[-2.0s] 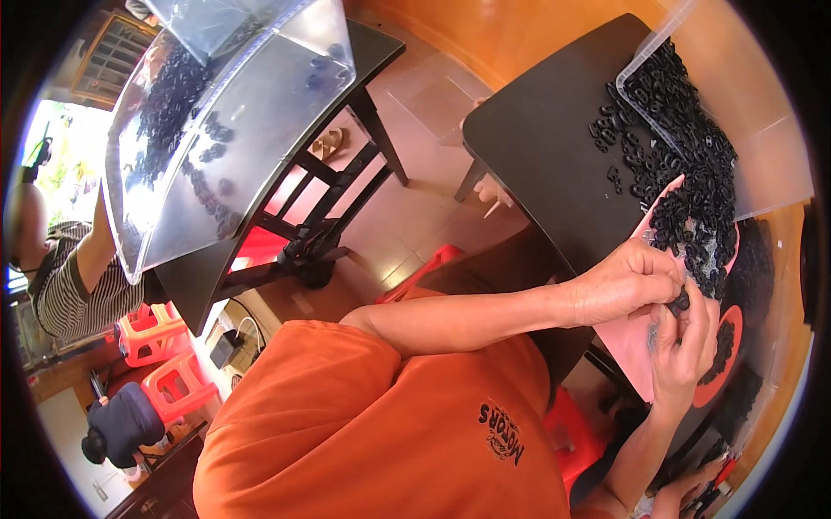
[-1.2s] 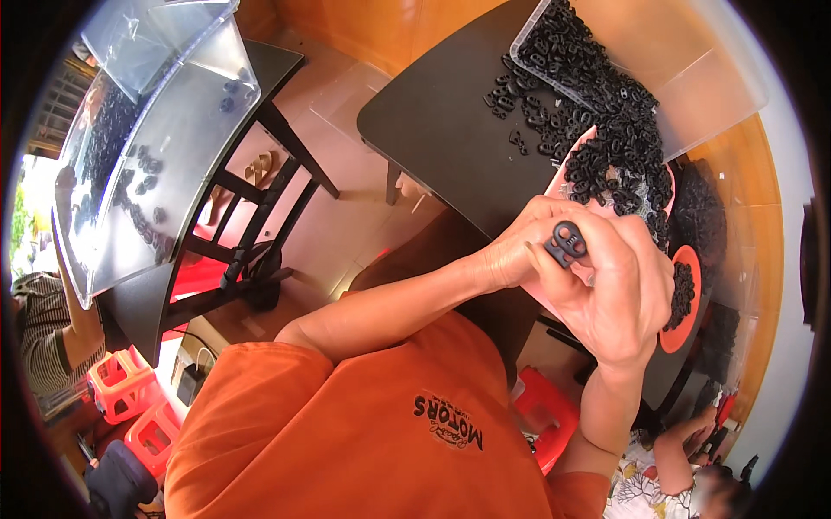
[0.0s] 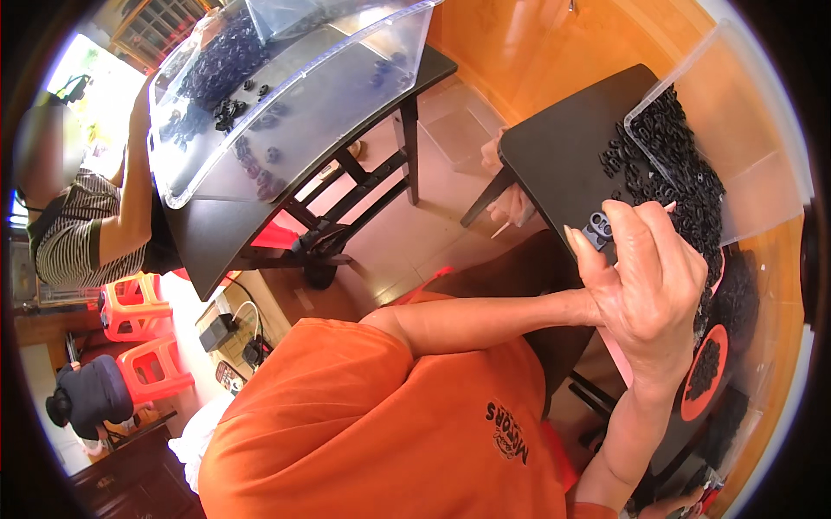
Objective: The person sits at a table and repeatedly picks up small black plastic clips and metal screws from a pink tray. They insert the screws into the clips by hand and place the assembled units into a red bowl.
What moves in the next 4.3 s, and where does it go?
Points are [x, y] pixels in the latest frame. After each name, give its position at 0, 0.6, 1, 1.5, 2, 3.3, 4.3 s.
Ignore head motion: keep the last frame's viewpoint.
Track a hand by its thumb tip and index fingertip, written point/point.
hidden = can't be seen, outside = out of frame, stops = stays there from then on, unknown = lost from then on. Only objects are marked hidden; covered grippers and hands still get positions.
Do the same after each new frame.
assembled black cord-lock clip: [599, 230] [602, 249] [620, 257] [657, 295] [654, 301] [651, 321] [644, 336]
left hand: [650, 289]/[644, 312] [651, 282]/[646, 308] [645, 265]/[642, 294] [654, 276]/[638, 297] [648, 287]/[647, 304] [646, 307]/[644, 323] [646, 323]/[633, 336]
right hand: [589, 234]/[611, 207] [580, 251]/[621, 216] [607, 262]/[642, 231] [640, 295]/[675, 274] [631, 308]/[670, 284] [639, 330]/[666, 308] [630, 334]/[650, 340]

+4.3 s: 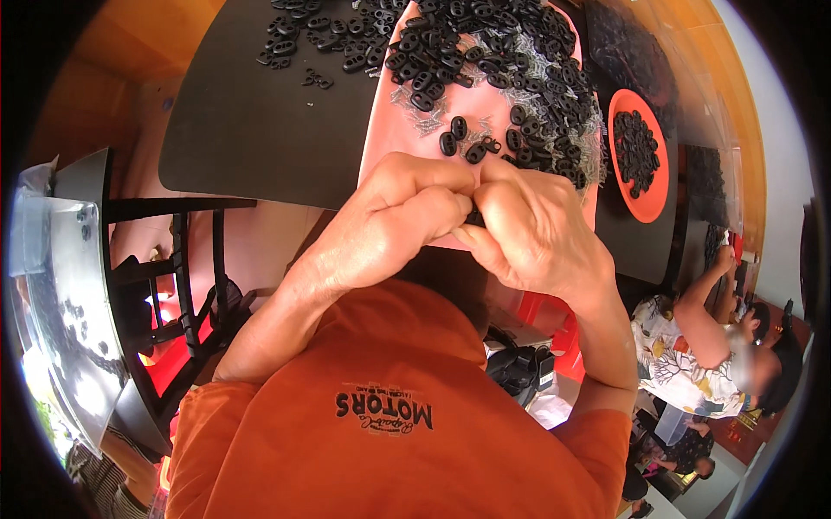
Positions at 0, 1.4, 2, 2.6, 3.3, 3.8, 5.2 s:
assembled black cord-lock clip: [474, 215] [623, 127] hidden hidden hidden hidden hidden
black oval clip housing: hidden hidden hidden [434, 91] [454, 92] stops
left hand: [457, 199]/[449, 231] [481, 207]/[446, 220] [470, 222]/[439, 228] [456, 224]/[430, 231] [460, 228]/[436, 236] [454, 226]/[428, 234] [478, 209]/[446, 217]
right hand: [451, 224]/[491, 210] [624, 132]/[622, 136] [483, 110]/[484, 107] [433, 101]/[436, 79] [466, 88]/[462, 75] [478, 92]/[475, 84] [502, 93]/[497, 77]

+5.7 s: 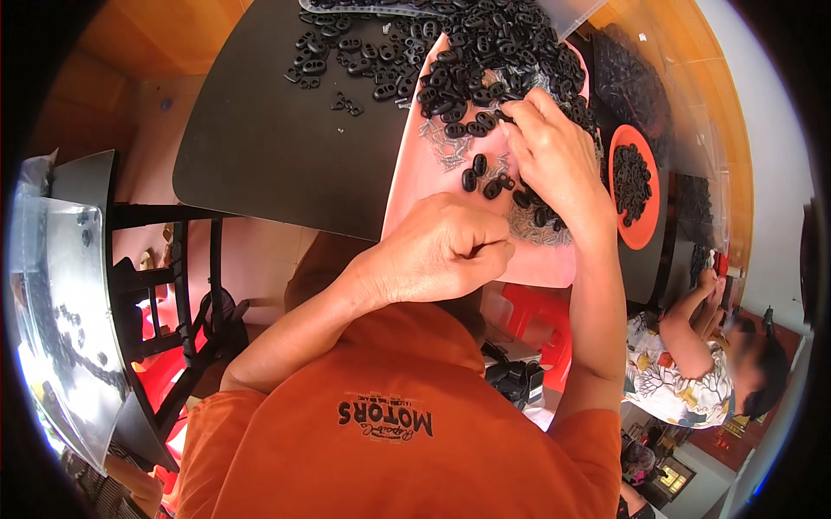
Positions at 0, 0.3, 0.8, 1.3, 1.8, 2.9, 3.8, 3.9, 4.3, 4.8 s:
black plastic clip insert: [504, 117] [509, 110] [510, 173] [500, 188] [501, 218] [496, 227] [492, 223] [492, 222] [493, 219] [498, 204]
small screw-like metal spring: hidden hidden hidden hidden hidden hidden hidden [491, 144] [509, 126] [523, 147]
left hand: [497, 244]/[468, 251] [496, 244]/[471, 251] [507, 193]/[508, 203] [500, 197]/[504, 207] [495, 232]/[494, 230] [482, 228]/[477, 235] [483, 224]/[472, 235] [484, 223]/[475, 234] [483, 220]/[480, 233] [491, 207]/[486, 222]
right hand: [518, 128]/[519, 118] [517, 125]/[517, 112] [521, 180]/[522, 170] [514, 214]/[517, 187] [510, 221]/[529, 219] [511, 154]/[513, 143] [510, 149]/[527, 144] [503, 149]/[521, 143] [519, 137]/[514, 131] [527, 153]/[524, 156]

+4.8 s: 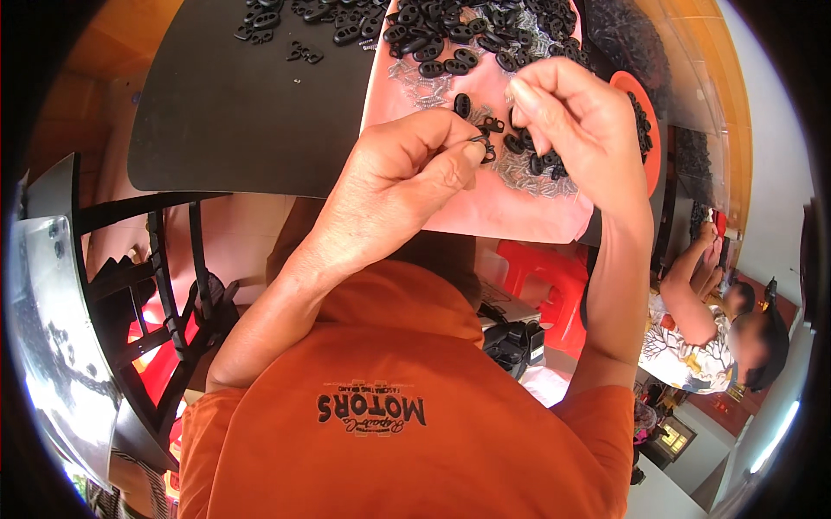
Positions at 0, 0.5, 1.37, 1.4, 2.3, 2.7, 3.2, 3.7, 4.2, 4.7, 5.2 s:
black plastic clip insert: [483, 149] [480, 138] [481, 139] [480, 139] [487, 154] [483, 182] [484, 176] [485, 182] [484, 175] [484, 174] [481, 167]
small screw-like metal spring: [509, 84] [494, 115] [491, 121] [491, 121] [497, 144] [494, 176] [494, 172] [503, 181] [502, 174] [501, 171] [497, 163]
black oval clip housing: [456, 66] [456, 66] [456, 66] [456, 66] [456, 66] [456, 66] [456, 66] [456, 66] [483, 80] [487, 87] [494, 105]
left hand: [475, 153]/[470, 171] [473, 138]/[480, 146] [475, 140]/[481, 145] [475, 140]/[481, 143] [478, 165]/[482, 171] [477, 181]/[478, 199] [477, 174]/[475, 193] [473, 183]/[471, 189] [472, 176]/[467, 191] [471, 174]/[469, 187] [472, 164]/[473, 181]
right hand: [515, 90]/[512, 96] [500, 121]/[508, 129] [498, 124]/[500, 131] [497, 125]/[500, 132] [501, 150]/[507, 148] [492, 172]/[512, 181] [495, 169]/[510, 169] [513, 134]/[512, 142] [491, 91]/[490, 71] [494, 99]/[487, 84] [498, 99]/[490, 84]

